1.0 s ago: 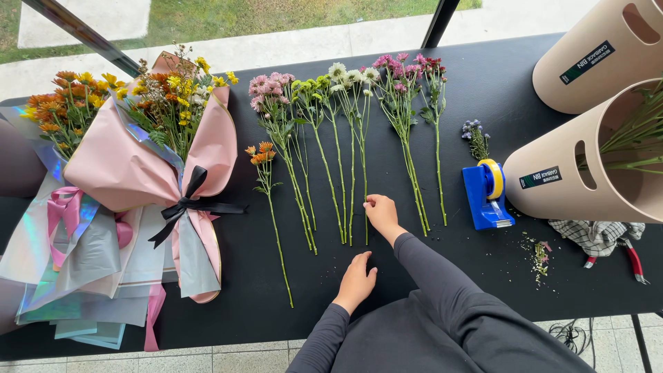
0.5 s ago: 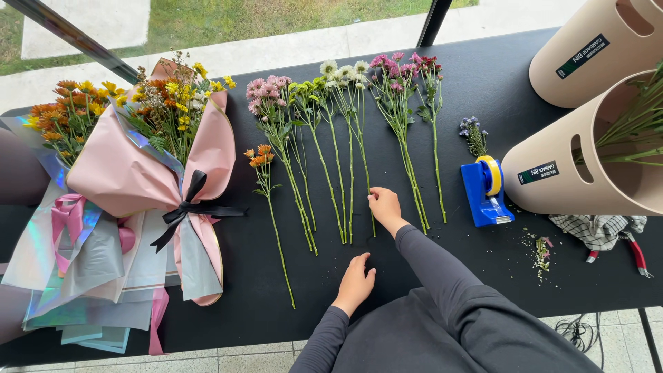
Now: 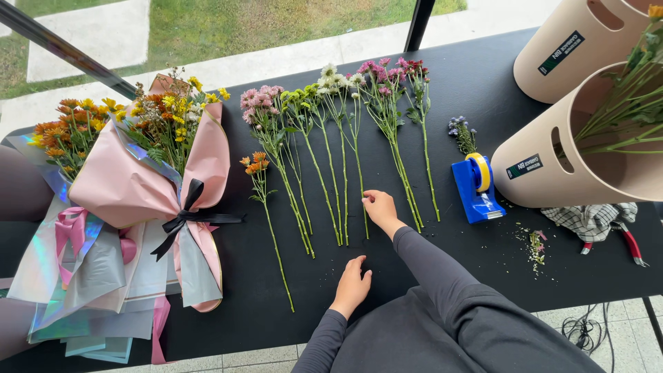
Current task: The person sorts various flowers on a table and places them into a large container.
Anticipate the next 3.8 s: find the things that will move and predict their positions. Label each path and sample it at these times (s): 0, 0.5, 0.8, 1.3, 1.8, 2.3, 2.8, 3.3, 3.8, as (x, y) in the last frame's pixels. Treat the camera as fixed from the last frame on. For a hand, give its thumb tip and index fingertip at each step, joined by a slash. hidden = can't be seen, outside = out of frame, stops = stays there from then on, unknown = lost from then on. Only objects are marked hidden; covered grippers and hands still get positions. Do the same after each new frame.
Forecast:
orange chrysanthemum stem: hidden (644, 63) (644, 63) (644, 63) (639, 55) (621, 58) (634, 62) (625, 67) (627, 74)
left hand: (369, 271)/(364, 257) (387, 252)/(381, 236) (444, 232)/(438, 212) (605, 176)/(611, 162) (612, 122)/(588, 97) (598, 109)/(578, 102) (622, 106)/(596, 116) (607, 118)/(598, 120) (609, 121)/(604, 118)
right hand: (364, 199)/(364, 193) (382, 211)/(376, 207) (433, 205)/(428, 198) outside outside outside outside outside/(662, 161) (662, 172)/(655, 163)

